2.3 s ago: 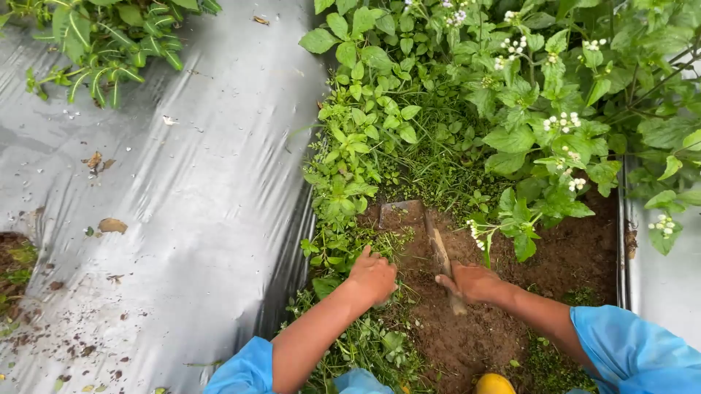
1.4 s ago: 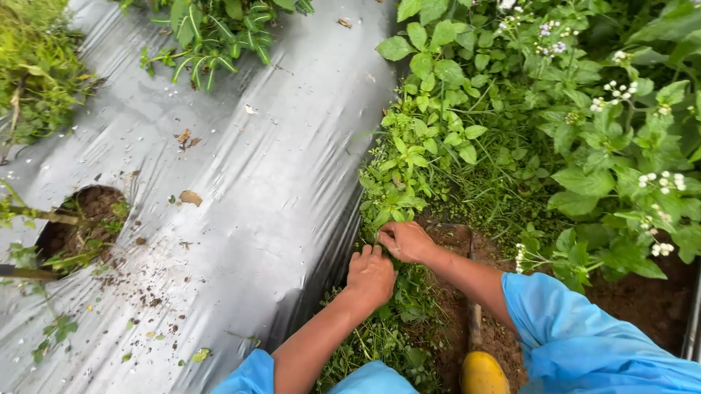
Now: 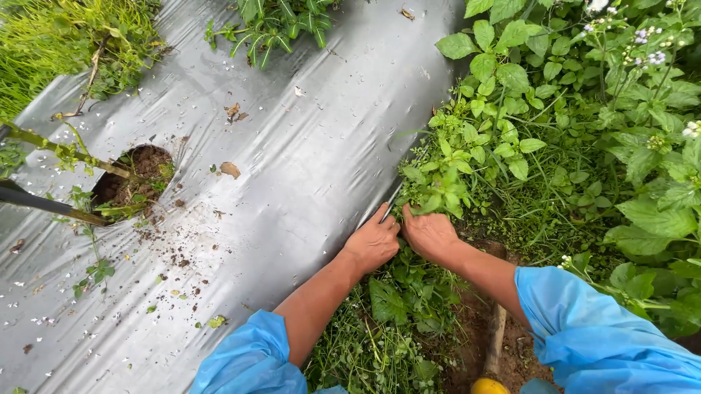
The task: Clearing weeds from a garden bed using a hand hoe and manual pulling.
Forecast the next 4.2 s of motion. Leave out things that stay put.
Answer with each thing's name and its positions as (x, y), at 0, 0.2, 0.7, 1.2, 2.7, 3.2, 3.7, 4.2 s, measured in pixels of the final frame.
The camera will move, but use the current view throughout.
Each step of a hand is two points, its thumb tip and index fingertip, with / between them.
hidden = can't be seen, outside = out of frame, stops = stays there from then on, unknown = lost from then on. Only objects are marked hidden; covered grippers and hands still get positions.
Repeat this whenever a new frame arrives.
right hand: (413, 229)/(408, 209) (417, 233)/(419, 227) (420, 244)/(418, 233) (425, 222)/(426, 219) (426, 248)/(427, 244) (410, 243)/(418, 236) (423, 261)/(422, 260) (439, 229)/(435, 226)

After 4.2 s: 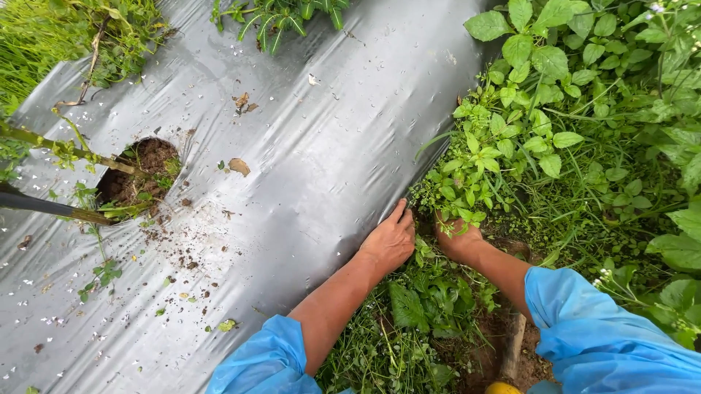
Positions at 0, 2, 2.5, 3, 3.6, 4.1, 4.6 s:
bunch of small leafy weeds: (457, 197) (462, 183) (458, 194) (468, 188) (467, 177) (474, 180) (475, 180)
right hand: (458, 226)/(453, 223) (447, 214)/(458, 230) (455, 225)/(439, 222) (437, 221)/(449, 217) (438, 204)/(441, 186) (438, 211)/(447, 221) (442, 211)/(438, 185)

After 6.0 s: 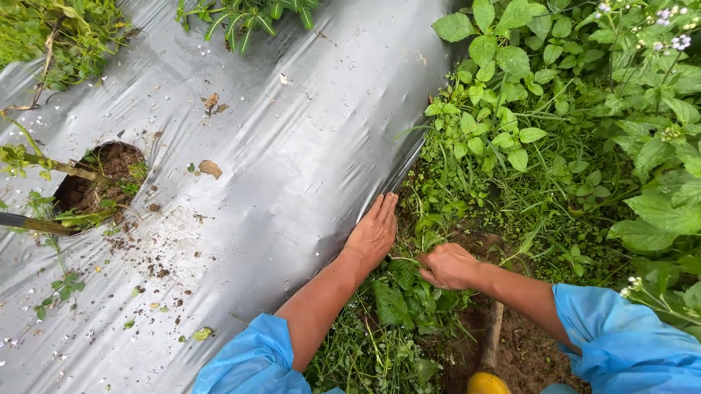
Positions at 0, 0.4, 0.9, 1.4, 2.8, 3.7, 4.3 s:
bunch of small leafy weeds: (422, 243) (429, 265) stops
right hand: (421, 265)/(431, 268) (414, 201)/(418, 181) (415, 229)/(420, 221) (421, 204)/(424, 198) (409, 254)/(418, 256) (426, 202)/(430, 205) (409, 199)/(415, 193)

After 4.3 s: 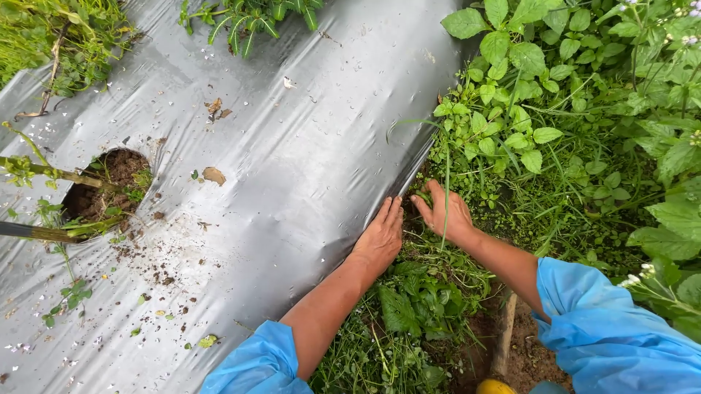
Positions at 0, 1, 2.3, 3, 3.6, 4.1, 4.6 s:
left hand: (395, 242)/(399, 222) (394, 244)/(398, 225) (408, 248)/(416, 226) (409, 262)/(417, 253) stops
right hand: (417, 201)/(423, 194) (433, 187)/(437, 180) (447, 253)/(453, 238) (425, 220)/(430, 211) (441, 214)/(445, 201) (429, 216)/(441, 219) (436, 206)/(449, 216)

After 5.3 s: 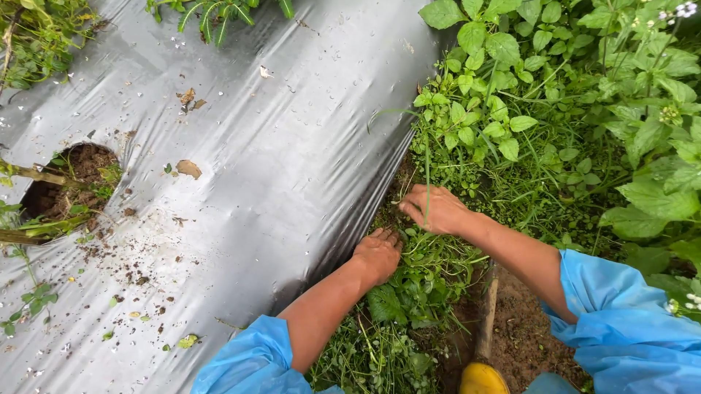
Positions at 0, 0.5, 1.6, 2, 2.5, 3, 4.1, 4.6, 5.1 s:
wooden-handled hand hoe: (491, 294) (491, 294) (491, 294) (491, 294) (488, 297) (549, 313) (608, 301) (599, 301) (610, 309)
bunch of small leafy weeds: (425, 260) (441, 271) (422, 245) (421, 242) (411, 244) (411, 244) hidden hidden hidden
tall white-flowered weeds: (657, 153) (657, 153) (657, 153) (657, 153) (657, 153) (657, 153) outside outside outside
left hand: (391, 256)/(399, 245) (443, 271)/(450, 264) (433, 278)/(427, 264) (432, 274)/(433, 258) (497, 266)/(502, 268) (579, 299)/(568, 296) outside outside outside
right hand: (407, 202)/(409, 209) (439, 219)/(448, 213) (525, 325)/(557, 322) (503, 350)/(505, 319) (483, 328)/(496, 326) (544, 314)/(544, 292) (604, 339)/(617, 343) (609, 352)/(617, 353) (606, 338)/(603, 341)

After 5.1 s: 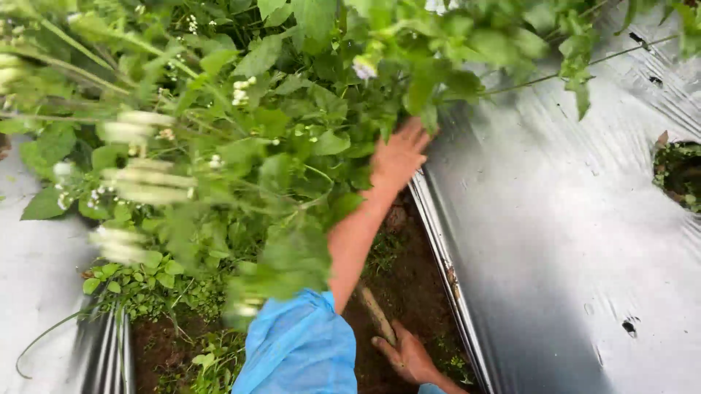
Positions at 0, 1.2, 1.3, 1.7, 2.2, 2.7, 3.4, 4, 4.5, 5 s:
wooden-handled hand hoe: (370, 302) (366, 297) (366, 298) (366, 298) (366, 302) (417, 238) (408, 221) (385, 238) (398, 225) (382, 234)
tall white-flowered weeds: (252, 153) (218, 153) (218, 150) (218, 169) (195, 188) (175, 195) (165, 196) (167, 184) (162, 177) (164, 183)
left hand: (408, 144)/(428, 122) (358, 159)/(371, 120) (369, 154)/(375, 117) (354, 159)/(336, 157) (350, 241)/(338, 177) (330, 237)/(335, 176) (330, 240)/(333, 186) (333, 240)/(332, 182) (333, 243)/(331, 185) (332, 245)/(326, 186)
right hand: (373, 335)/(388, 326) (372, 335)/(391, 321) (371, 334)/(392, 321) (372, 335)/(393, 321) (370, 342)/(390, 324) (411, 298)/(430, 291) (396, 282)/(416, 274) (382, 285)/(392, 284) (387, 281)/(395, 275) (372, 277)/(383, 279)

